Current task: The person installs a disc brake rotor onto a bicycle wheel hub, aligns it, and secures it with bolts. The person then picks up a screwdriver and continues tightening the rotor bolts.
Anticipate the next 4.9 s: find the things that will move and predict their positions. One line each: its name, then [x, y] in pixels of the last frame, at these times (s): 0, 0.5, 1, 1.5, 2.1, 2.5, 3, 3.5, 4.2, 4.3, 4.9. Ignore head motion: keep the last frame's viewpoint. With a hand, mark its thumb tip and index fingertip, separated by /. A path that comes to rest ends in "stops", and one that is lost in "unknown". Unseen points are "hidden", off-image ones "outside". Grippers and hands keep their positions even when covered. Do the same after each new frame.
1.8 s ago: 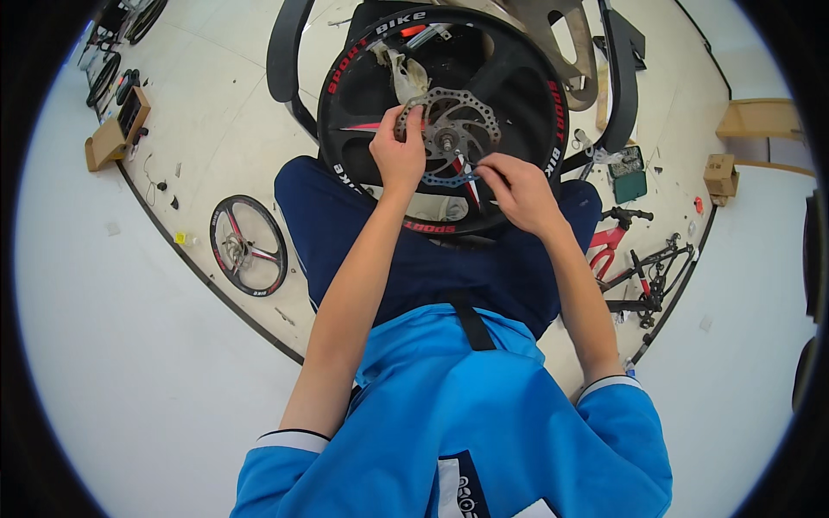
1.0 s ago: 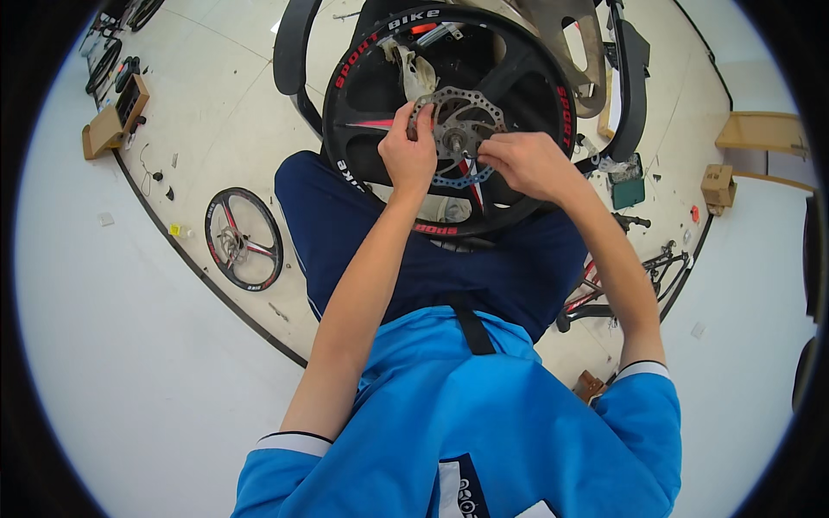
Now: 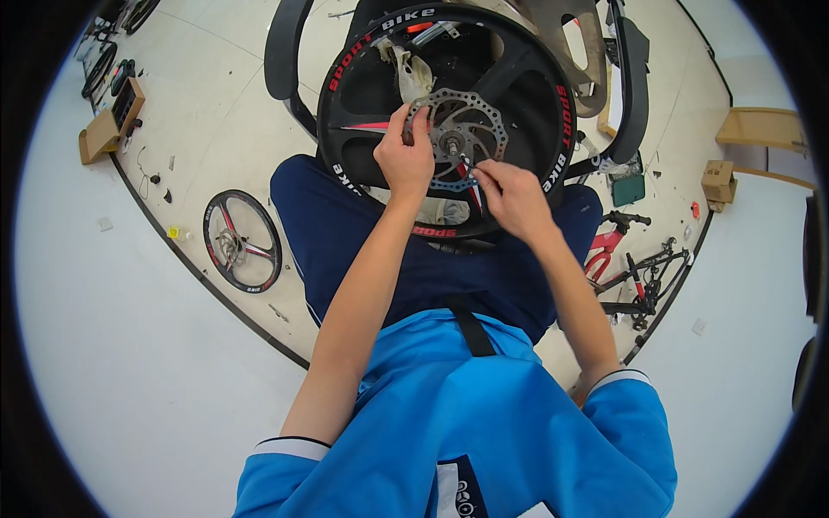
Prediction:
black L-shaped hex key: [469, 170] [471, 179] [471, 179] [472, 182] [471, 183] [471, 186] [454, 198] [464, 187] [528, 148] [525, 142] hidden
right hand: [475, 175]/[479, 173] [477, 194]/[474, 191] [476, 195]/[475, 192] [481, 197]/[478, 202] [480, 204]/[480, 220] [467, 206]/[469, 219] [429, 219]/[440, 225] [460, 201]/[456, 234] [522, 159]/[511, 176] [513, 151]/[505, 166] [492, 139]/[501, 133]

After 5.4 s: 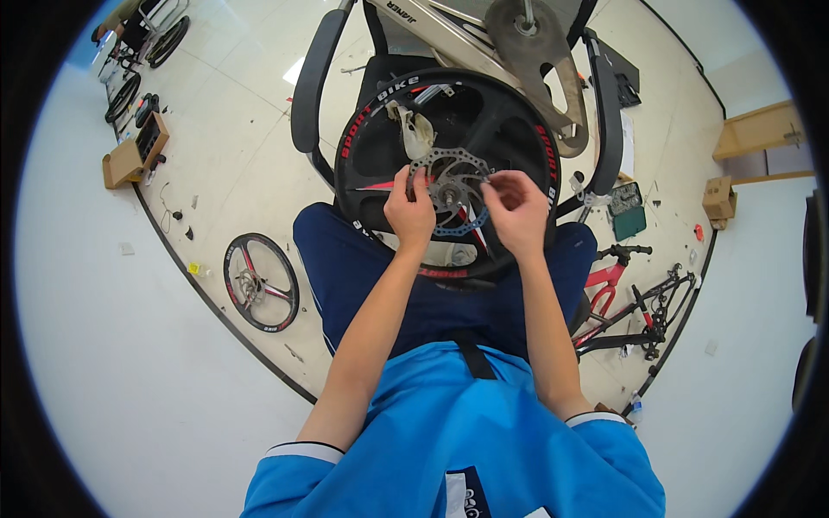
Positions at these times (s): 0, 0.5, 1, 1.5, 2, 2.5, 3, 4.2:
small rotor bolt: [484, 181] [475, 188] [466, 195] [457, 189] [462, 188] [458, 191] hidden hidden
left hand: [422, 170]/[412, 167] [426, 175]/[416, 170] [427, 173]/[416, 168] [419, 172]/[407, 169] [419, 174]/[406, 168] [448, 205]/[450, 189] [462, 198]/[460, 189] [460, 196]/[458, 188]
right hand: [486, 184]/[490, 179] [467, 201]/[469, 194] [470, 197]/[471, 191] [462, 194]/[468, 192] [460, 195]/[472, 197] [461, 197]/[472, 198] [500, 195]/[509, 182] [510, 192]/[510, 198]

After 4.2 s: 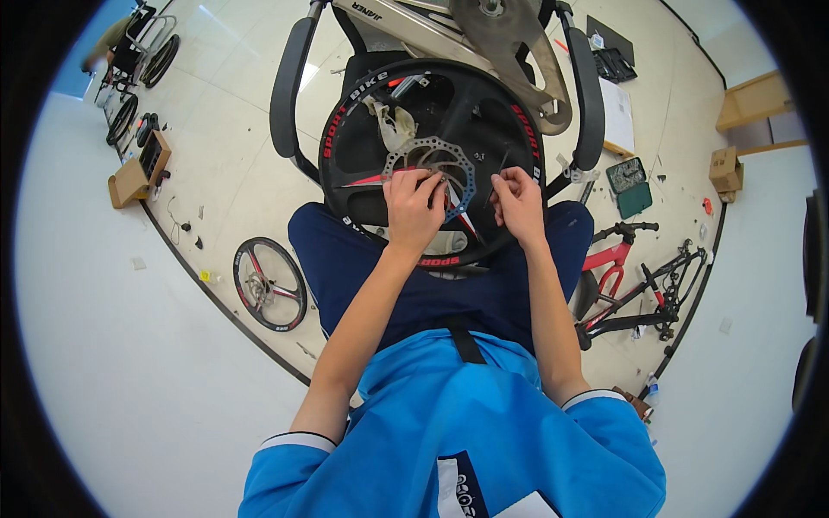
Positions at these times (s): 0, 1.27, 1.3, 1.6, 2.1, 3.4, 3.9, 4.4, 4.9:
black L-shaped hex key: [503, 166] [453, 199] [452, 198] [450, 196] [457, 196] [458, 192] [444, 200] [446, 183] [449, 195]
right hand: [493, 176]/[495, 183] [450, 194]/[448, 182] [450, 194]/[448, 183] [448, 195]/[455, 190] [450, 194]/[454, 188] [450, 187]/[454, 180] [443, 195]/[451, 196] [443, 186]/[450, 181] [442, 189]/[448, 181]

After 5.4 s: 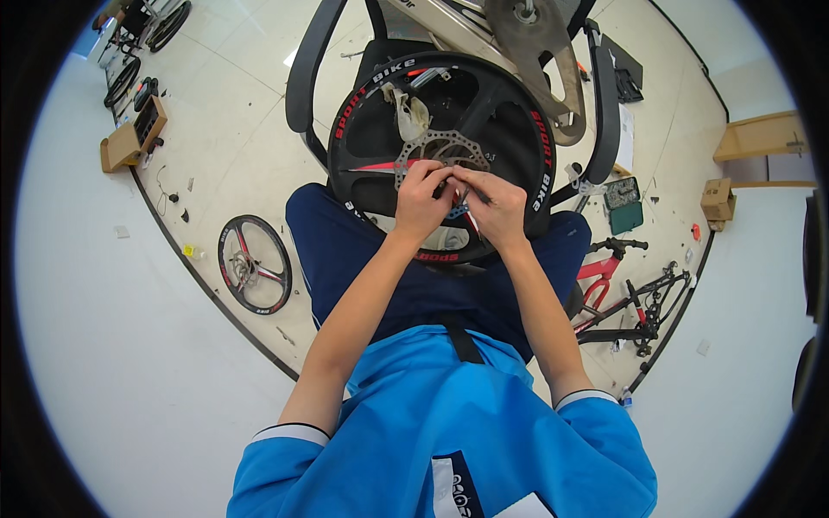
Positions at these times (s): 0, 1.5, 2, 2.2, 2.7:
black L-shaped hex key: [471, 190] [474, 185] [473, 186] [473, 190] [503, 161]
right hand: [460, 183]/[458, 168] [472, 193]/[468, 167] [465, 186]/[482, 191] [462, 190]/[475, 191] [488, 170]/[503, 161]

